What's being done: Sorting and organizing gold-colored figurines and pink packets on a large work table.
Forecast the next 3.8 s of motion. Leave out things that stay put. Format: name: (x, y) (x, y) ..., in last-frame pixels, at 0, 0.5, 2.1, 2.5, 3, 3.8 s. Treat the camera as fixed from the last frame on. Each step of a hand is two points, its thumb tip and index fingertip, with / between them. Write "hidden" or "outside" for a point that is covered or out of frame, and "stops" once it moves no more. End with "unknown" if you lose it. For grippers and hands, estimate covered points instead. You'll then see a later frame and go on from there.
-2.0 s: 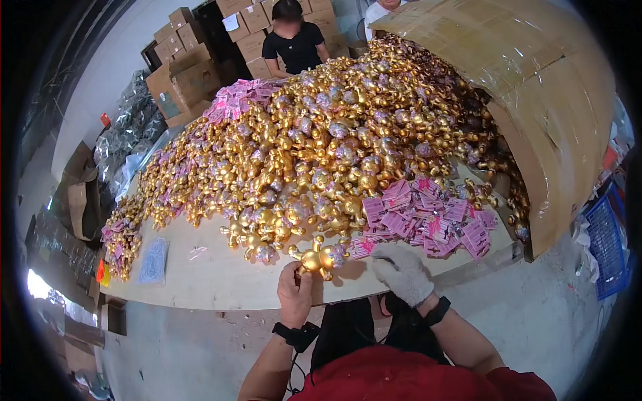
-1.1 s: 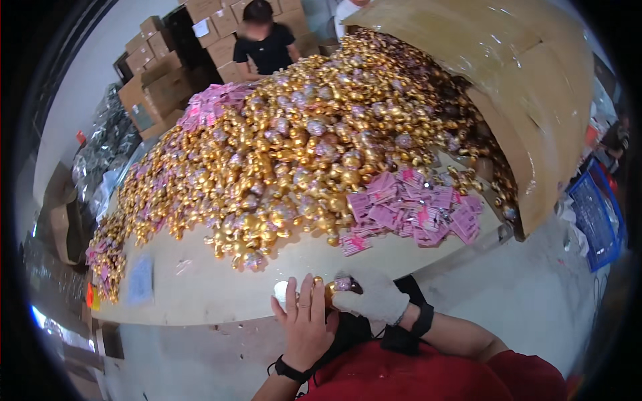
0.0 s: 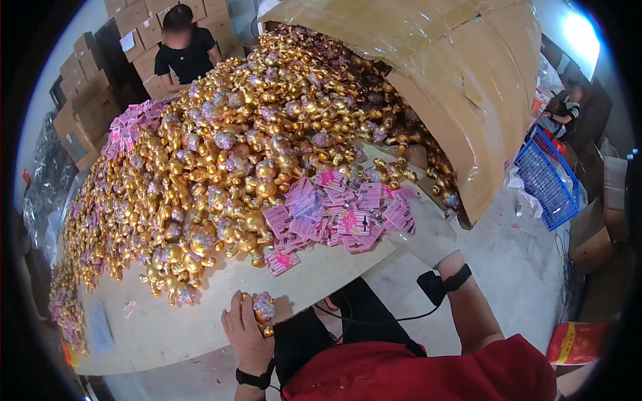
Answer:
gold bear figurine: (258, 310) (258, 309) (254, 301) (254, 301) (254, 301) (266, 296)
pink card tag: hidden (411, 197) (350, 311) hidden hidden hidden
left hand: (265, 322)/(248, 296) (264, 322)/(247, 297) (338, 318)/(333, 328) (353, 334)/(343, 330) (349, 341)/(339, 353) (282, 323)/(252, 289)
right hand: (400, 228)/(411, 202) (411, 200)/(412, 200) (350, 321)/(341, 297) (349, 334)/(339, 320) (345, 355)/(346, 341) (342, 344)/(342, 341)

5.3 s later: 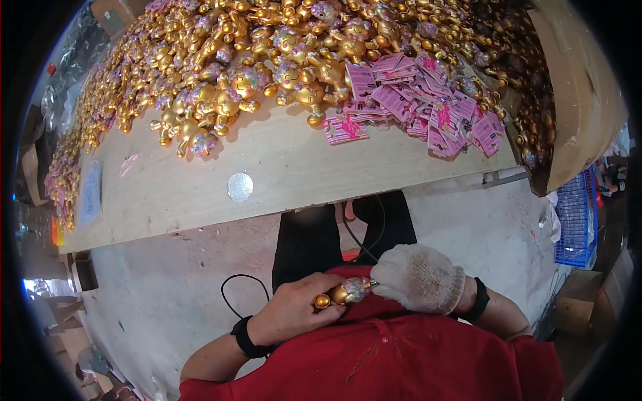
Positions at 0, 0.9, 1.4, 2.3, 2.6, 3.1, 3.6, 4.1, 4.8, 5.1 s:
gold bear figurine: (345, 292) (352, 287) (355, 291) (357, 297) (358, 299) (360, 302) (360, 300) (362, 298) (236, 274) (126, 178)
pink card tag: hidden hidden hidden hidden hidden hidden hidden hidden (249, 225) (135, 144)
left hand: (344, 310)/(344, 280) (349, 304)/(343, 283) (351, 305)/(344, 286) (353, 313)/(345, 295) (352, 316)/(346, 295) (352, 319)/(347, 298) (353, 316)/(347, 295) (353, 314)/(348, 294) (240, 281)/(250, 267) (104, 178)/(120, 164)
right hand: (378, 293)/(382, 281) (379, 288)/(388, 280) (381, 293)/(388, 283) (383, 300)/(388, 294) (381, 302)/(388, 293) (381, 308)/(383, 301) (381, 303)/(386, 294) (383, 301)/(385, 296) (375, 242)/(366, 242) (363, 243)/(359, 246)

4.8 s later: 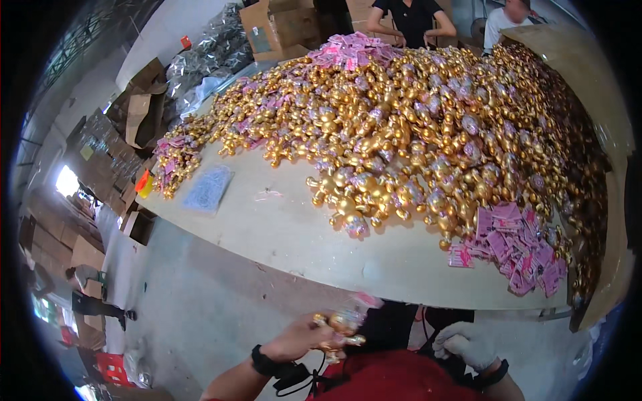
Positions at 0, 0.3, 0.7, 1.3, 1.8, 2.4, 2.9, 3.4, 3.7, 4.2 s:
gold bear figurine: (337, 329) (274, 211) hidden hidden hidden hidden hidden hidden hidden hidden
pink card tag: (366, 299) (297, 192) hidden hidden hidden hidden hidden hidden hidden hidden
pink card tag: hidden hidden hidden hidden hidden hidden (520, 229) (500, 215) (491, 221) (490, 283)
left hand: (340, 335)/(349, 328) (257, 200)/(274, 198) (291, 204)/(289, 195) (387, 265)/(394, 241) (520, 289)/(534, 266) (507, 265)/(523, 247) (511, 253)/(518, 249) (499, 213)/(503, 209) (487, 215)/(492, 212) (490, 301)/(493, 287)
right hand: (446, 342)/(440, 340) (436, 341)/(431, 342) (439, 350)/(435, 348) (498, 323)/(495, 317) (553, 310)/(548, 306) (530, 277)/(544, 259) (547, 277)/(561, 263) (558, 253)/(570, 239) (561, 263)/(564, 250) (505, 277)/(501, 270)

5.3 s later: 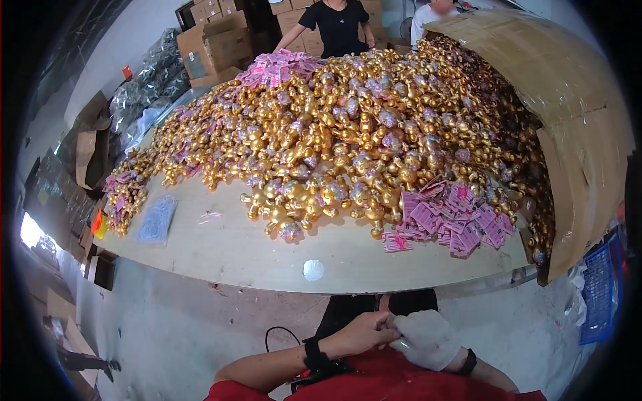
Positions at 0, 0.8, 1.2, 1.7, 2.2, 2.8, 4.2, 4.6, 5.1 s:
gold bear figurine: (284, 224) (284, 224) (284, 224) (284, 224) (279, 233) (359, 344) (382, 354) (382, 360) (384, 361)
left hand: (396, 336)/(398, 331) (388, 341)/(393, 328) (385, 341)/(391, 328) (300, 253)/(294, 230) (277, 242)/(279, 222) (355, 355)/(361, 338) (379, 368)/(379, 351) (380, 374)/(380, 356) (380, 376)/(380, 357)
right hand: (393, 343)/(396, 325) (379, 345)/(379, 341) (381, 349)/(383, 345) (394, 336)/(391, 334) (390, 339)/(387, 340) (393, 348)/(399, 344) (402, 360)/(412, 355) (400, 366)/(407, 362) (399, 364)/(403, 363)

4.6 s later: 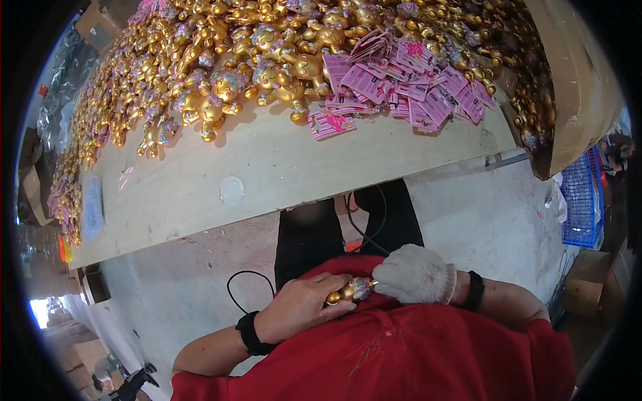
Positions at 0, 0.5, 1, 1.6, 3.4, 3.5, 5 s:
gold bear figurine: (352, 291) (354, 290) (354, 291) (355, 290) (346, 280) (345, 278) hidden
left hand: (354, 309)/(349, 282) (356, 308)/(350, 283) (359, 310)/(348, 284) (360, 307)/(349, 283) (351, 297)/(344, 271) (349, 295)/(343, 270) (161, 157)/(158, 155)
right hand: (377, 290)/(385, 283) (376, 289)/(381, 284) (377, 290)/(381, 286) (376, 290)/(382, 284) (386, 279)/(381, 271) (386, 274)/(381, 265) (367, 257)/(369, 251)

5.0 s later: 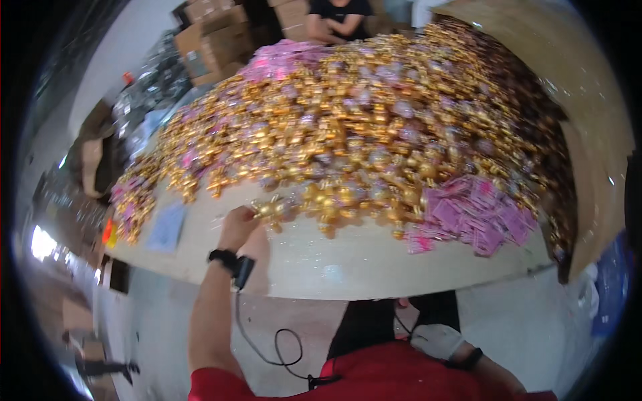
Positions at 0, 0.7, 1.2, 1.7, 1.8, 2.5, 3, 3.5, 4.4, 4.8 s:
gold bear figurine: (273, 211) (275, 224) stops
pink card tag: (421, 243) (422, 245) (408, 268) (423, 310) (417, 319) (416, 334) (422, 340) (424, 344) hidden hidden
left hand: (258, 221)/(254, 218) (405, 260)/(407, 234) (398, 284)/(388, 258) (406, 326)/(393, 304) (406, 324)/(401, 309) (403, 314)/(403, 313) (411, 326)/(408, 328) (410, 322)/(405, 330) (430, 331)/(423, 329) (420, 334)/(411, 324)
right hand: (414, 346)/(416, 342) (417, 346)/(418, 343) (423, 344)/(422, 342) (419, 313)/(410, 317) (417, 321)/(409, 324) (417, 338)/(420, 338) (418, 344)/(420, 348) (423, 350)/(428, 354) (417, 343)/(416, 306) (415, 340)/(417, 330)

